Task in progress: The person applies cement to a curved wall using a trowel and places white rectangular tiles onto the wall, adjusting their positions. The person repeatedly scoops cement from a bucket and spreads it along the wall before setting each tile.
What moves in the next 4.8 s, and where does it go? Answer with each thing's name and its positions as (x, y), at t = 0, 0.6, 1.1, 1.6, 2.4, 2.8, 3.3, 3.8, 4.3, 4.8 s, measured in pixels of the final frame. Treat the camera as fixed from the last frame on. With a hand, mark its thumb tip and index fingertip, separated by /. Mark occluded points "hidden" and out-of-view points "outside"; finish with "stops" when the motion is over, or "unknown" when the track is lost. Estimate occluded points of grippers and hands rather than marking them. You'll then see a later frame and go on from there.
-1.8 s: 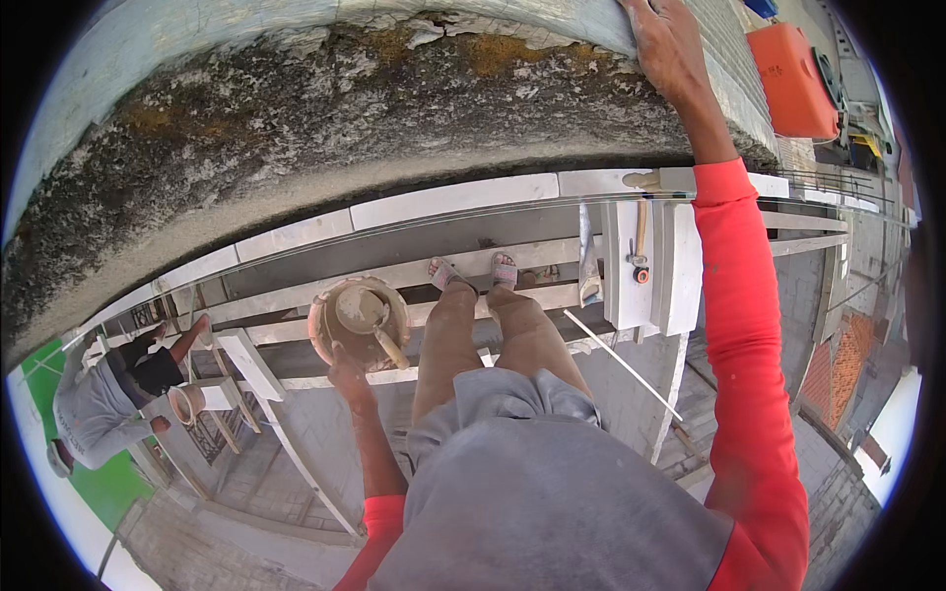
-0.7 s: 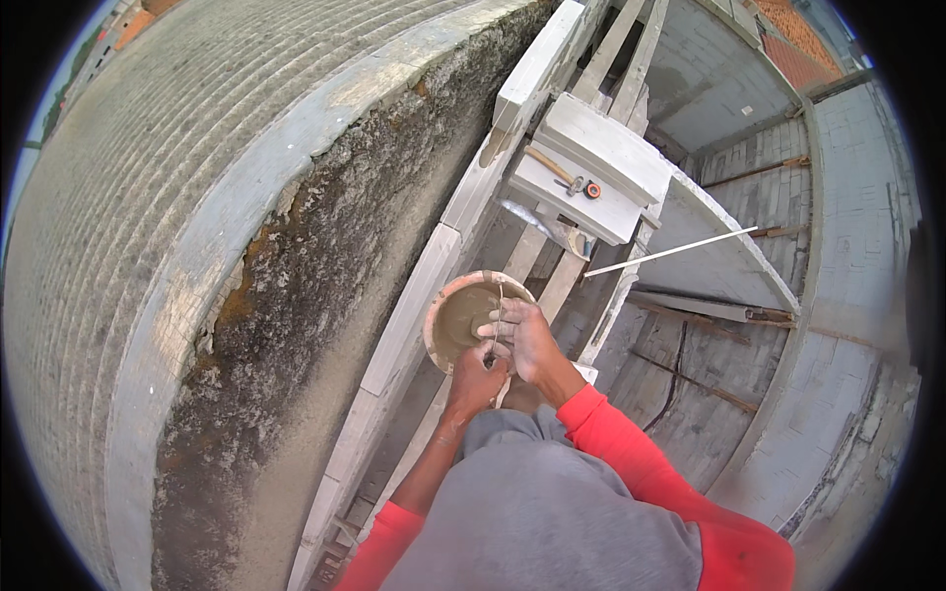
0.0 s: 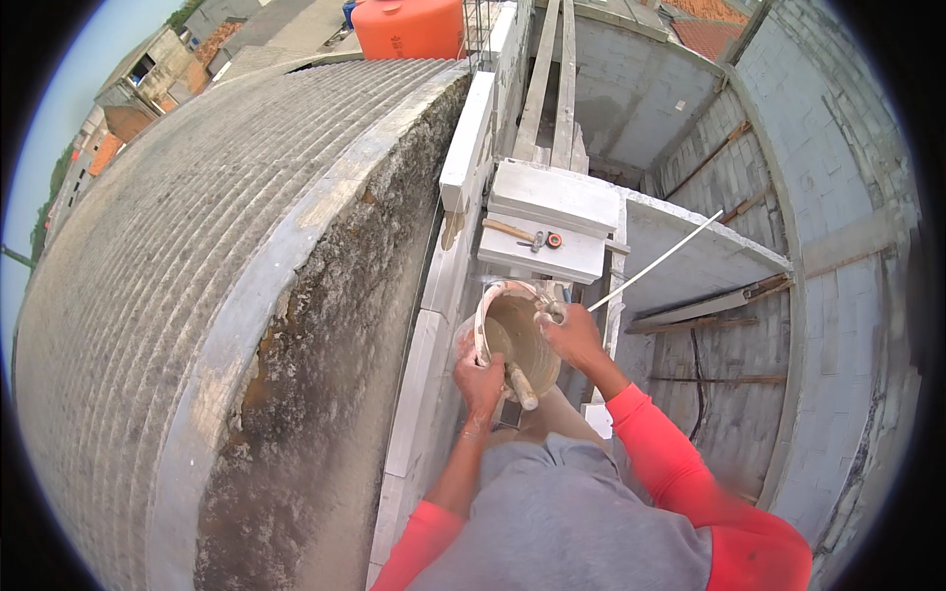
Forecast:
pink mortar bucket: (513, 340) (499, 350) (493, 360) (478, 376) (472, 448) (473, 441) (464, 412) (466, 426) (474, 462) (465, 450)
wooden-handled trowel: (514, 372) (502, 398) (523, 335) (517, 364) (445, 333) (450, 357) (484, 409) (466, 367) (446, 293) (437, 386)
left hand: (492, 350)/(483, 338) (478, 380)/(474, 366) (478, 373)/(474, 364) (468, 403)/(462, 393) (471, 475)/(462, 468) (470, 469)/(461, 466) (466, 445)/(454, 442) (471, 458)/(461, 455) (484, 491)/(475, 490) (474, 477)/(463, 476)
right hand: (536, 312)/(542, 321) (499, 392)/(506, 393) (551, 354)/(543, 343) (541, 383)/(545, 374) (441, 314)/(440, 321) (465, 373)/(470, 378) (507, 408)/(509, 402) (492, 354)/(488, 342) (464, 282)/(453, 280) (457, 376)/(448, 373)

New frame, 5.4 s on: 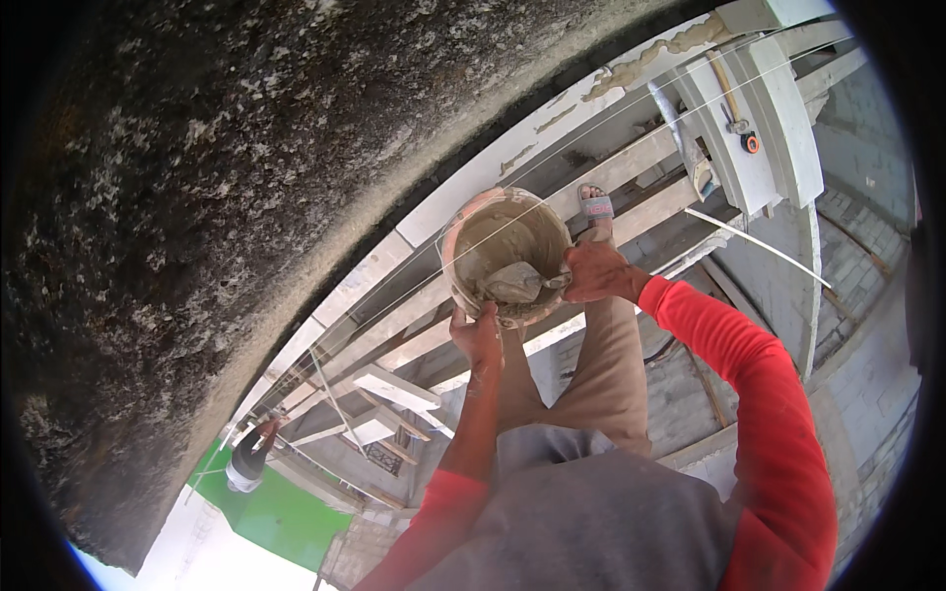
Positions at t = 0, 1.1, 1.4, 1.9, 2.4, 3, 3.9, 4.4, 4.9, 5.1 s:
pink mortar bucket: (507, 257) (530, 277) (568, 253) (654, 208) (718, 171) (692, 169) (656, 188) (716, 163) (702, 166) (678, 169)
wooden-handled trowel: (535, 282) (617, 95) (633, 185) (689, 201) (684, 201) (742, 128) (768, 102) (699, 195) (715, 195) (731, 123)
left hand: (492, 304)/(481, 289) (511, 327)/(502, 319) (533, 302)/(520, 287) (585, 258)/(572, 235) (636, 213)/(622, 191) (621, 216)/(604, 191) (593, 240)/(580, 219) (650, 208)/(641, 189) (637, 209)/(628, 188) (615, 220)/(605, 200)
right hand: (574, 292)/(577, 275) (643, 113)/(633, 98) (667, 208)/(665, 191) (687, 232)/(689, 216) (688, 223)/(686, 203) (738, 169)/(750, 153) (761, 125)/(761, 124) (699, 213)/(702, 205) (713, 228)/(715, 231) (730, 157)/(734, 169)

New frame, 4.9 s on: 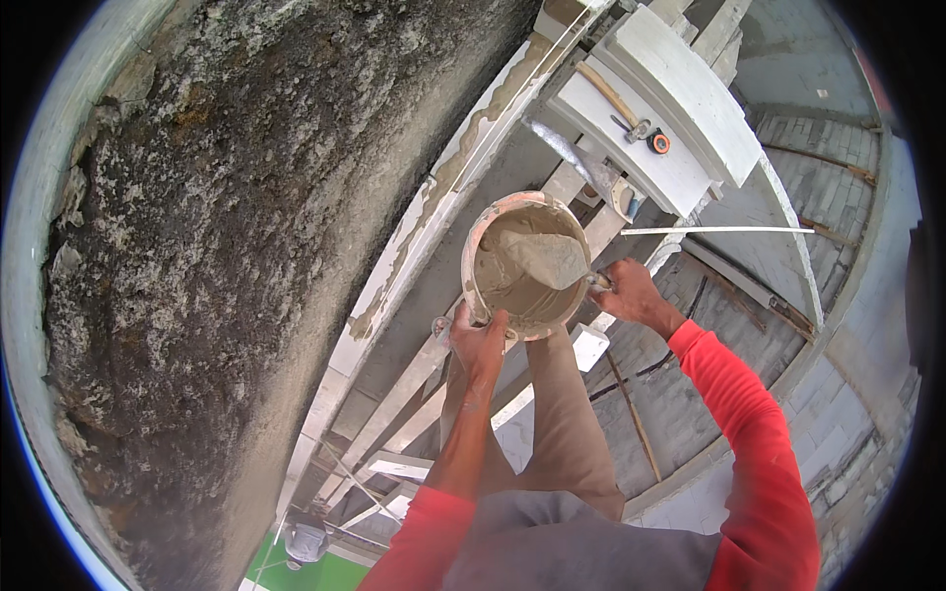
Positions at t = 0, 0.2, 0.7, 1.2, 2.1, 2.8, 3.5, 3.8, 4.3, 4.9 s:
pink mortar bucket: (525, 266) (508, 274) (477, 312) (495, 305) (560, 219) stops
wooden-handled trowel: (573, 270) (588, 166) (621, 58) (522, 305) (568, 231) stops
white rectangular block: (692, 89) (692, 89) (692, 89) (692, 89) (692, 89) (698, 125) (686, 129) (672, 152) (662, 213) (453, 252)
left hand: (500, 310)/(489, 290) (488, 322)/(476, 304) (463, 354)/(445, 336) (463, 343)/(450, 326) (524, 233)/(511, 225) (461, 262)/(449, 255) (575, 235)/(559, 233) (649, 126)/(624, 129) (632, 231)/(586, 199) (427, 351)/(370, 294)
right hand: (595, 294)/(605, 290) (603, 201)/(619, 206) (621, 76)/(620, 90) (536, 323)/(551, 312) (627, 244)/(623, 251) (741, 161)/(748, 163) (691, 182)/(679, 179) (665, 221)/(647, 215) (600, 347)/(563, 333) (584, 408)/(576, 408)

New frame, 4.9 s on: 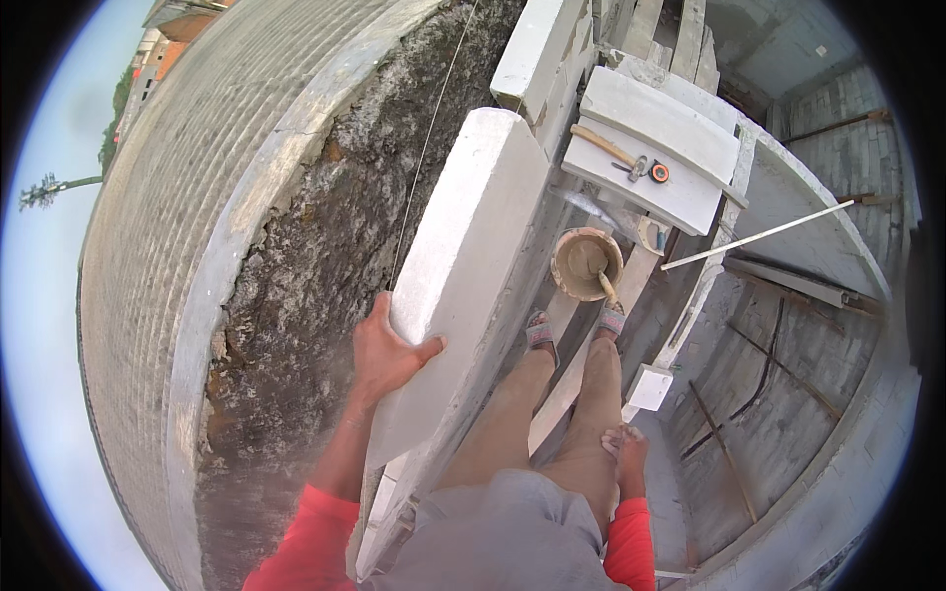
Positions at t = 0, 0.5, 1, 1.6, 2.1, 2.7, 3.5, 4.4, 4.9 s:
wooden-handled hammer: (610, 151) (610, 151) (610, 151) (610, 151) (610, 151) (610, 151) (610, 151) (606, 162) (556, 138)
white rectangular block: (451, 281) (395, 298) (426, 297) (457, 285) (467, 243) (465, 232) (476, 227) (461, 206) (479, 222)
left hand: (437, 340)/(405, 309) (397, 328)/(359, 309) (427, 329)/(398, 307) (456, 307)/(424, 284) (469, 265)/(434, 244) (476, 251)/(436, 228) (476, 250)/(439, 232) (441, 238)/(428, 247) (456, 235)/(433, 236)
right hand: (622, 425)/(617, 427) (635, 466)/(630, 470) (643, 485)/(639, 487) (634, 509)/(631, 513) (633, 510)/(629, 513) (650, 483)/(645, 490) (641, 377)/(640, 384) (622, 161)/(627, 162) (565, 171)/(574, 174)

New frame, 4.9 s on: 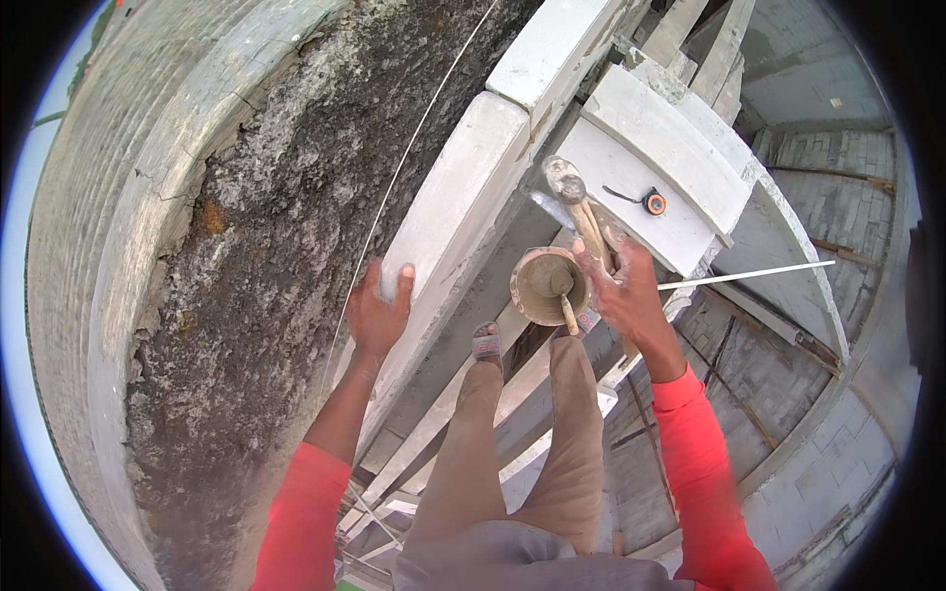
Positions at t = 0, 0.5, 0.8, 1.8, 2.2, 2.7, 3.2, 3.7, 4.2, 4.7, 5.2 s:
wooden-handled hammer: (585, 222) (481, 212) (448, 336) (592, 491) hidden hidden hidden hidden (582, 518) (580, 509) (581, 478)
white rectangular block: (436, 244) (404, 269) (373, 324) (380, 323) (380, 323) (380, 323) (380, 323) (380, 323) (380, 323) (380, 323) (413, 282)
left hand: (405, 270)/(377, 261) (424, 264)/(393, 249) (367, 330)/(358, 319) outside unknown
right hand: (573, 243)/(580, 237) (477, 185)/(504, 192) (462, 300)/(494, 299) (601, 454)/(599, 463) (597, 488)/(586, 494) (585, 477)/(579, 484) (583, 484)/(581, 489) (577, 498)/(580, 501) (574, 507)/(584, 508) (562, 519)/(573, 518) (565, 485)/(579, 476)

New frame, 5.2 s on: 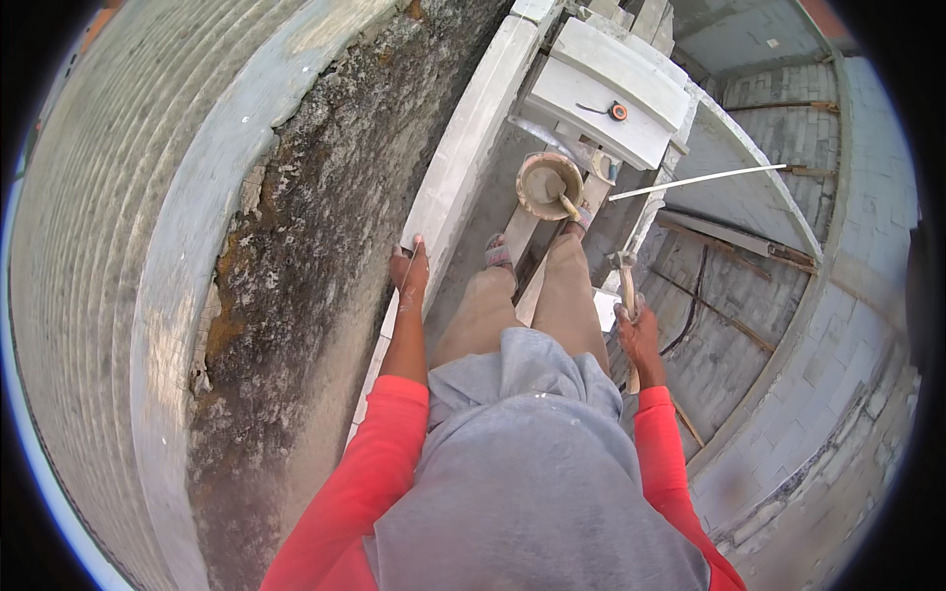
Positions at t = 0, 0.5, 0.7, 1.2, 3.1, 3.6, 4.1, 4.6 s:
wooden-handled hammer: (628, 303) (463, 187) (469, 178) (595, 264) (590, 115) stops
white rectangular block: (463, 148) (465, 141) (464, 139) (467, 135) (471, 97) stops
white rectangular block: (622, 69) (622, 69) (622, 69) (622, 69) (635, 89) (623, 87) (625, 77) (643, 51)
right hand: (618, 311)/(625, 307) (467, 206)/(477, 178) (473, 196)/(485, 169) (587, 270)/(596, 280) (678, 110)/(682, 125) (662, 118)/(663, 137) (678, 116)/(672, 122) (690, 89)/(684, 92)

